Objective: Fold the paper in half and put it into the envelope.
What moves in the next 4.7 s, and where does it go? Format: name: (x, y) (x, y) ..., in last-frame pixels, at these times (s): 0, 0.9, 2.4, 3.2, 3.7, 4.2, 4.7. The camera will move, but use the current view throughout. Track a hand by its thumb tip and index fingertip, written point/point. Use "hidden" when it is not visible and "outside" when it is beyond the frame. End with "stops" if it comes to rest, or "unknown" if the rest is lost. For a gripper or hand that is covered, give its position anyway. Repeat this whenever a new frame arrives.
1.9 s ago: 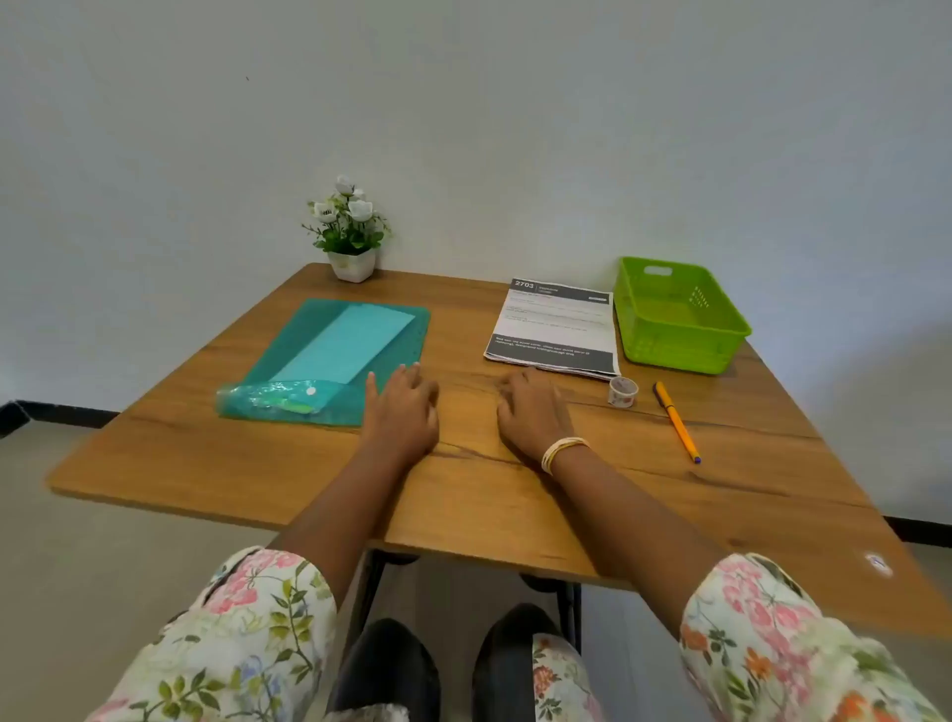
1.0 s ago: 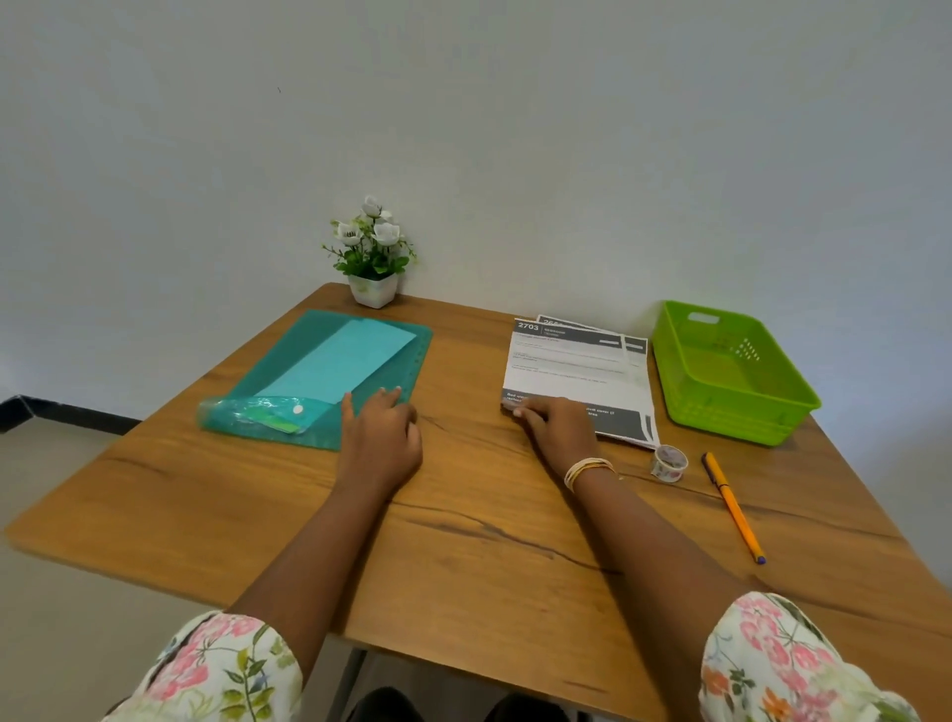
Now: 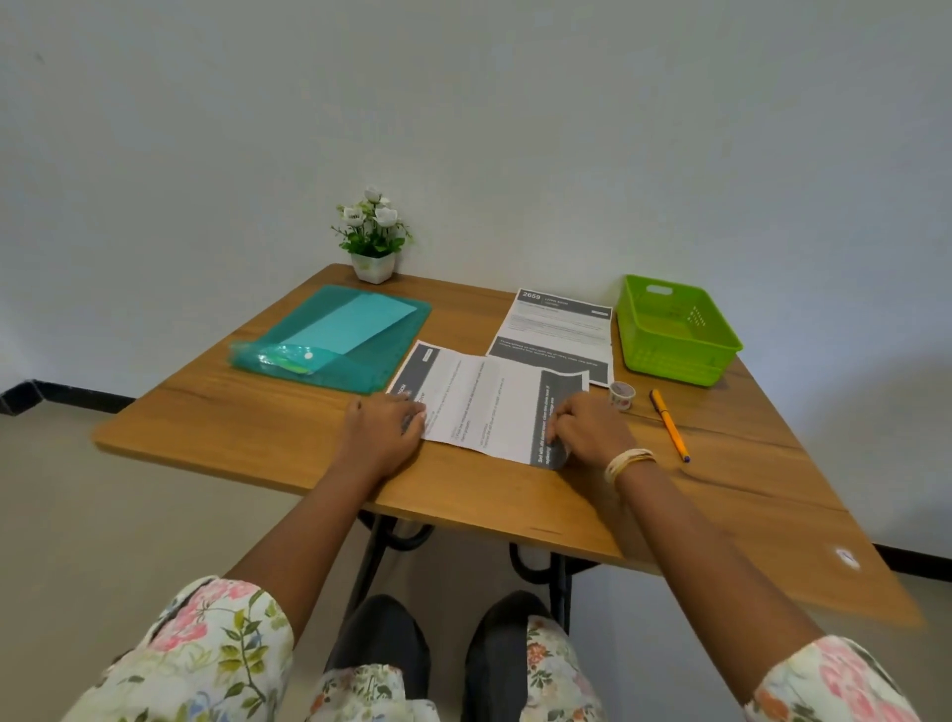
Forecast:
printed paper sheet: (488, 405) (509, 408) (503, 412) (511, 410) (501, 413) (495, 412) (492, 398)
left hand: (419, 412)/(420, 401) (399, 408)/(395, 404) (461, 401)/(457, 386) (447, 379)/(469, 392) (477, 417)/(472, 397) (459, 418)/(464, 401) (478, 418)/(470, 372)
right hand: (559, 424)/(554, 438) (513, 427)/(522, 401) (482, 435)/(478, 411) (467, 390)/(467, 395) (518, 437)/(505, 415) (493, 424)/(504, 413) (498, 421)/(497, 392)

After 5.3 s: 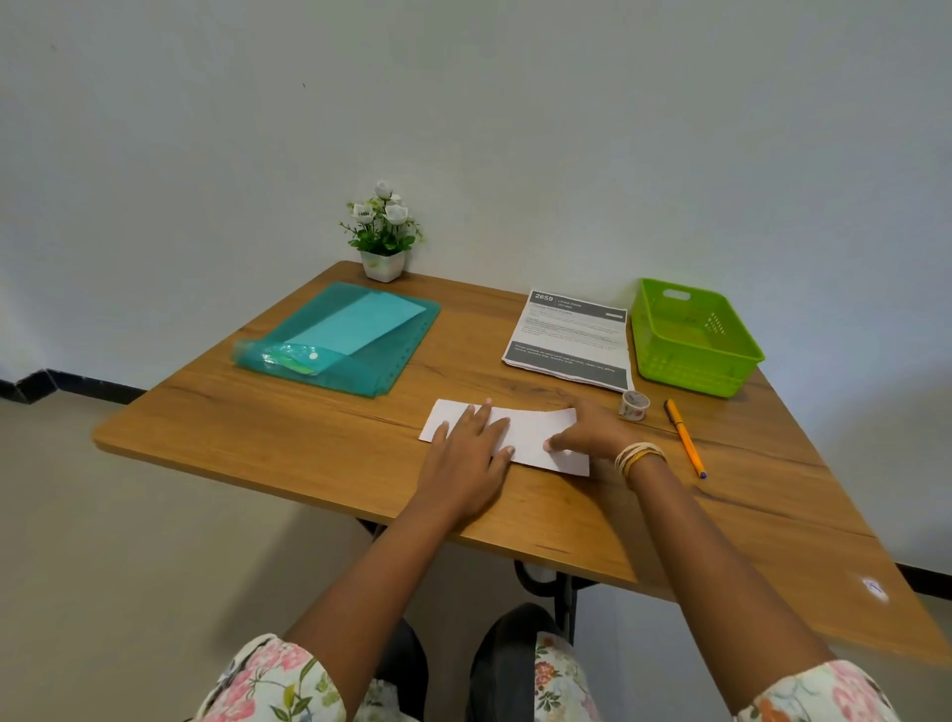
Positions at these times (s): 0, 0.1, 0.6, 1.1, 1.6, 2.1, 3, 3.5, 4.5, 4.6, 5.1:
printed paper sheet: (509, 436) (510, 435) (509, 431) (506, 432) (502, 433) (543, 418) (558, 419) stops
teal plastic folder: (344, 338) (344, 338) (344, 338) (344, 338) (344, 338) (344, 338) (360, 340) (390, 353) (398, 356) (397, 356) (392, 349)
left hand: (510, 442)/(505, 409) (510, 444)/(505, 414) (502, 435)/(502, 416) (490, 435)/(487, 400) (466, 431)/(463, 396) (438, 424)/(439, 402) (359, 405)/(372, 397) (377, 403)/(378, 409) (352, 373)/(350, 380) (353, 372)/(352, 381) (351, 385)/(356, 384)
right hand: (542, 445)/(561, 408) (542, 441)/(563, 403) (516, 430)/(533, 408) (519, 438)/(530, 406) (529, 439)/(541, 404) (511, 414)/(526, 386) (426, 379)/(423, 363) (456, 424)/(433, 406) (410, 380)/(409, 379) (415, 379)/(416, 388) (409, 387)/(421, 388)

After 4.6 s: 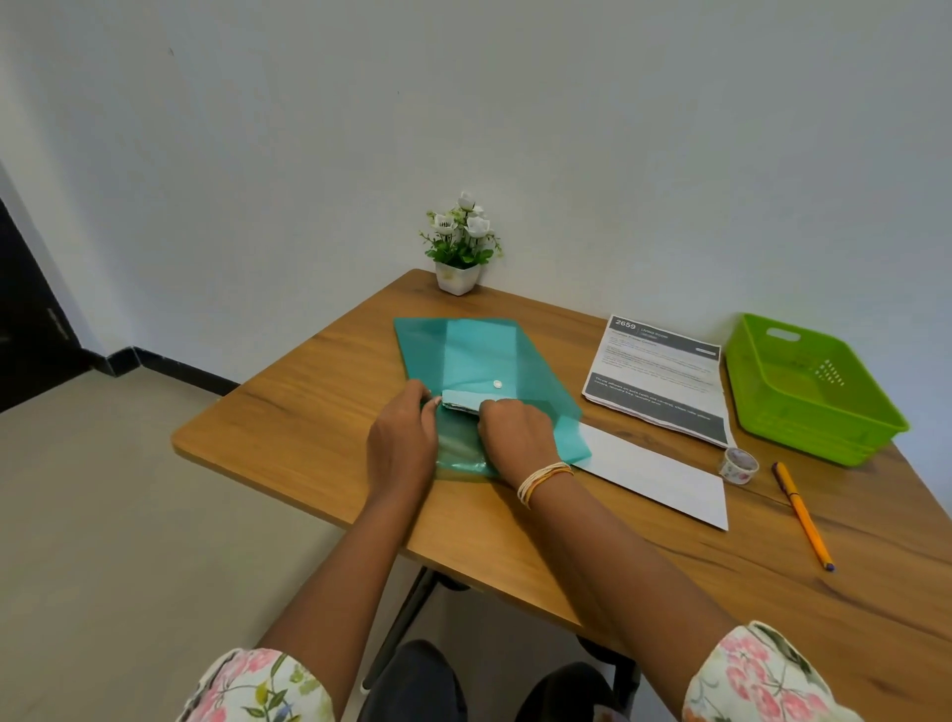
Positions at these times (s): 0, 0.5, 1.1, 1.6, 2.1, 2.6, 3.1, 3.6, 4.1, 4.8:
teal plastic folder: (479, 387) (477, 381) (478, 374) (480, 374) (428, 371) (401, 366) stops
white envelope: (479, 365) (480, 374) (617, 330) (591, 348) (529, 408) (555, 402) (515, 413) (518, 411) (537, 421) (534, 419)
left hand: (431, 399)/(428, 408) (425, 411)/(431, 410) (447, 403)/(434, 427) (467, 430)/(475, 401) (453, 413)/(409, 376) (473, 426)/(458, 395) (528, 468)/(527, 434) (532, 457)/(530, 454) (552, 455)/(548, 451) (510, 396)/(543, 407)
right hand: (493, 411)/(492, 420) (490, 423)/(503, 426) (722, 299)/(718, 281) (635, 376)/(631, 324) (553, 464)/(538, 440) (568, 459)/(554, 436) (582, 453)/(575, 427) (533, 483)/(538, 445) (561, 469)/(564, 431) (574, 458)/(571, 435)

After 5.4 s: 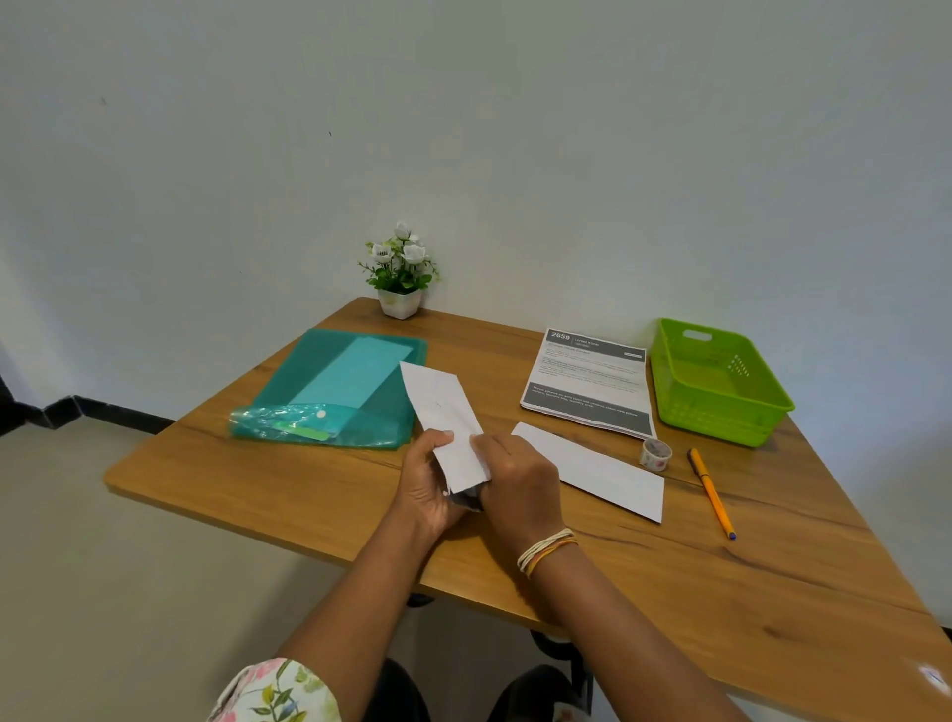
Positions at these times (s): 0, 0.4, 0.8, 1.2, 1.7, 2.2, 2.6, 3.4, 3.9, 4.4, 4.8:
printed paper sheet: (589, 470) (589, 470) (569, 474) (565, 500) (548, 523) (518, 515) (511, 518) (489, 499) (482, 465) (479, 443) hidden
white envelope: (445, 424) (443, 430) (450, 412) (443, 411) (437, 406) (436, 405) (436, 400) (438, 402) (446, 402) (448, 408) (453, 411)
left hand: (461, 433)/(469, 423) (455, 422)/(459, 410) (444, 392)/(467, 403) (418, 389)/(463, 397) (410, 386)/(456, 395) (408, 386)/(459, 396) (416, 386)/(465, 401) (419, 384)/(464, 402) (431, 389)/(480, 406) (432, 391)/(474, 409) (442, 393)/(474, 410)
right hand: (458, 479)/(476, 446) (493, 458)/(490, 426) (535, 473)/(568, 450) (528, 468)/(556, 450) (512, 496)/(515, 499) (485, 481)/(487, 492) (474, 484)/(474, 493) (489, 519)/(484, 511) (478, 453)/(467, 469) (472, 449)/(469, 447) (477, 441)/(504, 452)

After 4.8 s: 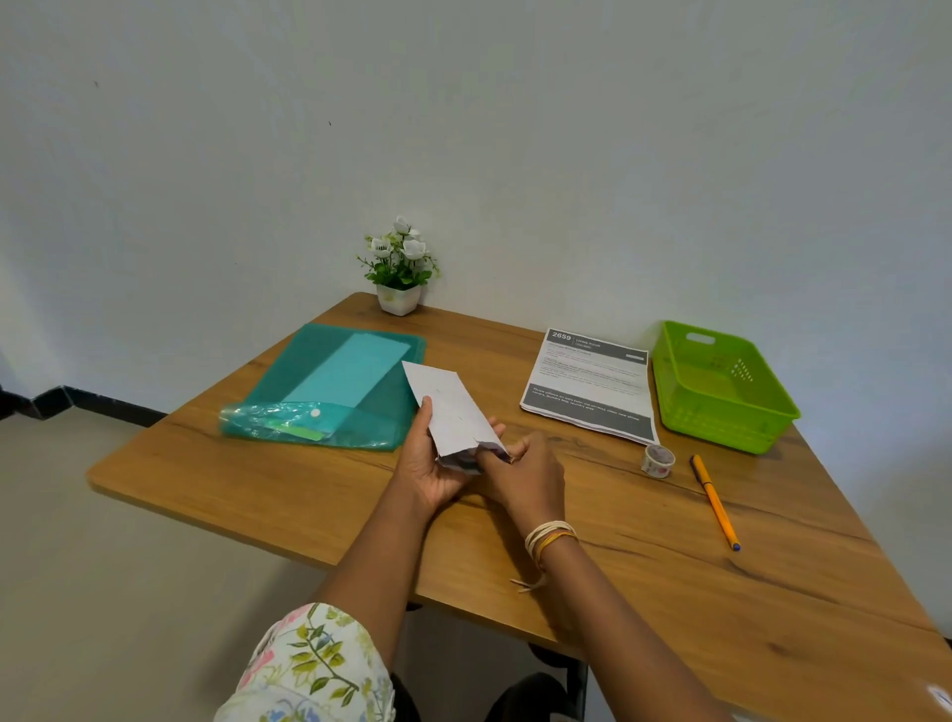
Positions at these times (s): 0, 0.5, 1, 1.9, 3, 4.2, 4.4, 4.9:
white envelope: (452, 412) (483, 417) (496, 432) (488, 441) (488, 440) (493, 414) (490, 394) (493, 437)
left hand: (441, 393)/(474, 411) (481, 427)/(488, 429) (503, 437)/(456, 421) (533, 501)/(514, 468) (521, 498)/(536, 482) (487, 452)/(498, 433) (446, 407)/(448, 394) (398, 417)/(397, 409)
right hand: (476, 445)/(505, 456) (526, 463)/(538, 441) (545, 473)/(552, 465) (547, 496)/(541, 477) (554, 501)/(547, 482) (542, 423)/(527, 445) (542, 422)/(530, 430) (570, 464)/(590, 439)

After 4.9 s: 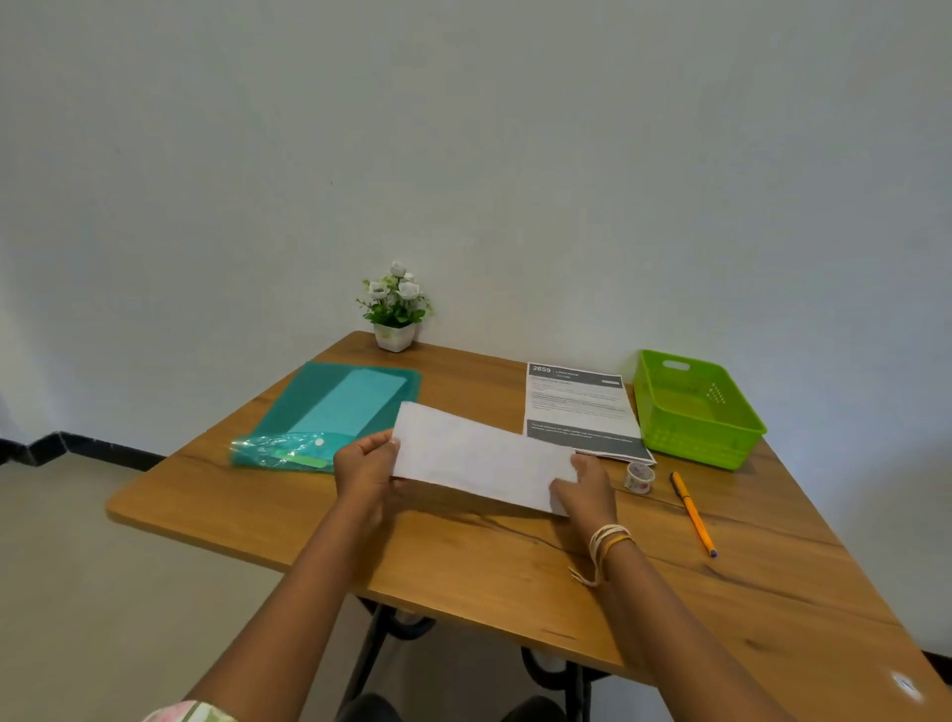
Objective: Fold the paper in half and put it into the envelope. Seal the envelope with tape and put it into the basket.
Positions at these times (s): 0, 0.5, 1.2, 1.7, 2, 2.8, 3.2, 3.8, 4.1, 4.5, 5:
white envelope: (483, 459) (525, 490) stops
small tape roll: (638, 478) (638, 478) (589, 468) (524, 494) (522, 490) (517, 482) (510, 481) (518, 486) (532, 484) (612, 460) (635, 470)
small piece of tape: hidden hidden hidden hidden hidden hidden hidden (550, 477) (590, 474) (674, 481) (672, 483)
left hand: (396, 442)/(395, 435) (450, 475)/(431, 472) (523, 486)/(519, 464) (530, 506)/(539, 458) (529, 497)/(526, 476) (518, 496)/(518, 475) (523, 497)/(522, 487) (520, 502)/(524, 494) (540, 503)/(533, 492) (623, 474)/(616, 455) (634, 482)/(632, 453)
right hand: (556, 482)/(574, 458) (596, 505)/(599, 491) (583, 469)/(583, 464) (529, 489)/(526, 498) (529, 480)/(521, 477) (520, 495)/(529, 469) (523, 493)/(526, 476) (556, 480)/(554, 479) (596, 481)/(594, 478) (678, 487)/(677, 486) (676, 489)/(676, 488)

